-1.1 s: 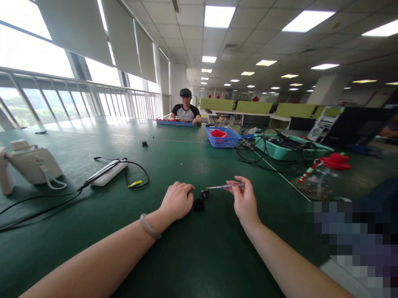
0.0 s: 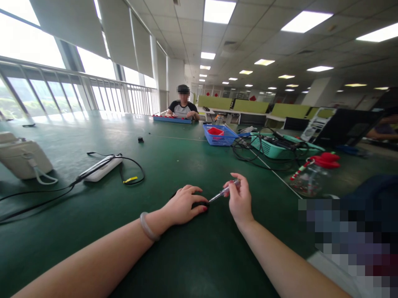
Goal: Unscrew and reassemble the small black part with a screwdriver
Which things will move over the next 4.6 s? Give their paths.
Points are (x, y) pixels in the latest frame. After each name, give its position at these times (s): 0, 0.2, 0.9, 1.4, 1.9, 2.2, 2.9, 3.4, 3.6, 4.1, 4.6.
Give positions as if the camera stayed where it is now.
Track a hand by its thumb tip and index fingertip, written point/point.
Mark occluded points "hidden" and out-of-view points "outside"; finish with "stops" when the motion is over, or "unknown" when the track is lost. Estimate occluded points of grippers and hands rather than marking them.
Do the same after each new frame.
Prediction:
slim silver screwdriver: (224, 191) (224, 194) (222, 196) (219, 199) (217, 201) (216, 202) stops
black plastic frame part: (198, 205) (199, 208) (195, 208) (142, 209) (84, 211) (84, 211) (85, 211) (86, 209) (83, 208) (75, 205) (94, 196)
left hand: (207, 211)/(210, 204) (202, 206)/(210, 203) (203, 208)/(205, 208) (138, 208)/(142, 207) (92, 181)/(93, 176) (95, 192)/(97, 182) (99, 195)/(103, 186) (102, 197)/(108, 190) (104, 203)/(109, 192) (82, 209)/(89, 191) (101, 196)/(102, 186)
right hand: (231, 182)/(231, 177) (230, 182)/(231, 177) (227, 184)/(227, 177) (225, 184)/(224, 178) (223, 185)/(222, 179) (223, 185)/(222, 178) (220, 186)/(220, 179) (220, 185)/(220, 178) (220, 186)/(220, 178) (219, 187)/(218, 178) (218, 189)/(217, 179)

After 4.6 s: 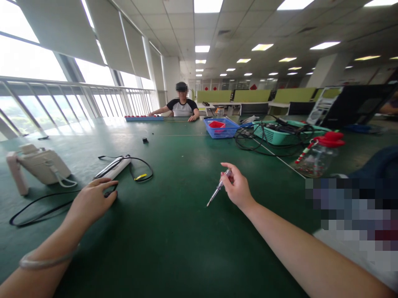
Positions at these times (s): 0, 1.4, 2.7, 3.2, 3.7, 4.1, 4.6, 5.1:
slim silver screwdriver: (219, 188) (212, 209) (209, 204) (209, 210) (209, 203) (207, 205) stops
black plastic frame part: (109, 191) (200, 188) (202, 188) (203, 188) (201, 186) stops
left hand: (115, 190)/(115, 182) (197, 190)/(208, 180) (201, 190)/(206, 181) (201, 191)/(206, 182) (200, 190)/(204, 179) stops
right hand: (221, 174)/(220, 166) (207, 209)/(210, 214) (203, 204)/(204, 207) (203, 208)/(204, 211) (204, 203)/(204, 206) (202, 206)/(203, 209) stops

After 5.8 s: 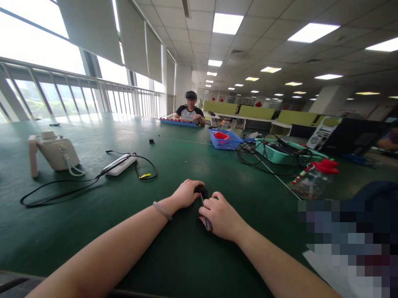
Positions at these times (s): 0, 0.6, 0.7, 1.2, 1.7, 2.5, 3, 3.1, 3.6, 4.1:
slim silver screwdriver: (205, 213) (214, 201) (214, 201) (219, 195) (224, 192) (226, 194) (222, 201) (217, 208) (217, 207) (225, 197)
right hand: (202, 216)/(203, 216) (210, 201)/(209, 204) (211, 200)/(209, 204) (215, 193)/(215, 197) (220, 186)/(220, 194) (222, 185)/(222, 196) (213, 196)/(217, 204) (209, 202)/(214, 208) (208, 201)/(213, 209) (220, 187)/(221, 199)

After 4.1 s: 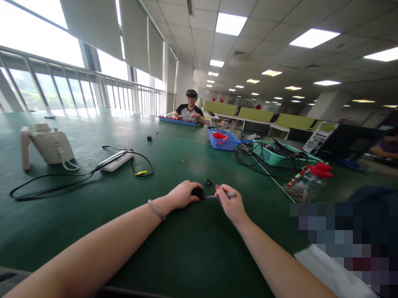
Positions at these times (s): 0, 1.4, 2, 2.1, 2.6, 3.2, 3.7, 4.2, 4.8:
slim silver screwdriver: (221, 196) (215, 197) (223, 188) (222, 186) (222, 185) (218, 187) (216, 189) (213, 192) (218, 189)
small black plastic piece: (208, 182) (208, 182) (208, 182) (208, 182) (208, 182) (208, 182) (207, 184) (200, 188) hidden
left hand: (199, 200)/(202, 188) (199, 201)/(202, 188) (200, 198)/(203, 187) (200, 197)/(203, 186) (199, 191)/(204, 185) (201, 199)/(207, 188) (200, 192)/(207, 187) (193, 185)/(197, 182) (197, 186)/(197, 185)
right hand: (216, 187)/(216, 198) (207, 193)/(209, 200) (222, 182)/(219, 188) (221, 182)/(218, 187) (218, 184)/(217, 184) (214, 190)/(213, 185) (213, 191)/(211, 187) (210, 193)/(207, 191) (217, 187)/(213, 188)

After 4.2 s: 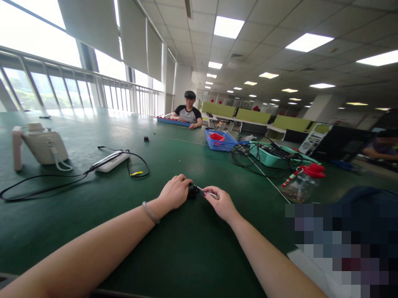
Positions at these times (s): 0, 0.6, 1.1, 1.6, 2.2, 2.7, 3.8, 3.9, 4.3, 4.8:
black plastic frame part: (192, 194) (193, 198) hidden hidden hidden hidden (110, 178) (109, 176) (94, 191) (94, 191)
small black plastic piece: (195, 188) hidden hidden hidden hidden hidden hidden hidden (106, 186) (106, 186)
left hand: (188, 185)/(192, 182) (192, 187)/(193, 185) (200, 204)/(203, 192) (197, 200)/(203, 191) (195, 204)/(201, 197) (133, 193)/(139, 184) (121, 176)/(117, 174) (119, 174)/(117, 171) (102, 170)/(105, 169) (106, 177)/(108, 173)
right hand: (205, 193)/(203, 192) (212, 187)/(208, 188) (211, 187)/(208, 188) (209, 188)/(207, 189) (210, 189)/(206, 190) (208, 190)/(205, 190) stops

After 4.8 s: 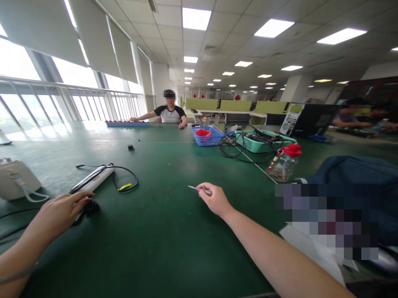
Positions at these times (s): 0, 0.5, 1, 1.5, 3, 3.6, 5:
black plastic frame part: (78, 218) (77, 215) (76, 213) (74, 200) (91, 202) (87, 204) (82, 205)
small black plastic piece: (91, 208) (92, 207) (93, 207) (93, 207) (97, 202) stops
left hand: (89, 199)/(91, 194) (93, 204)/(93, 199) (89, 211)/(83, 200) (81, 201)/(80, 188) (94, 204)/(101, 194) (96, 206)/(102, 193) (96, 207)/(98, 190)

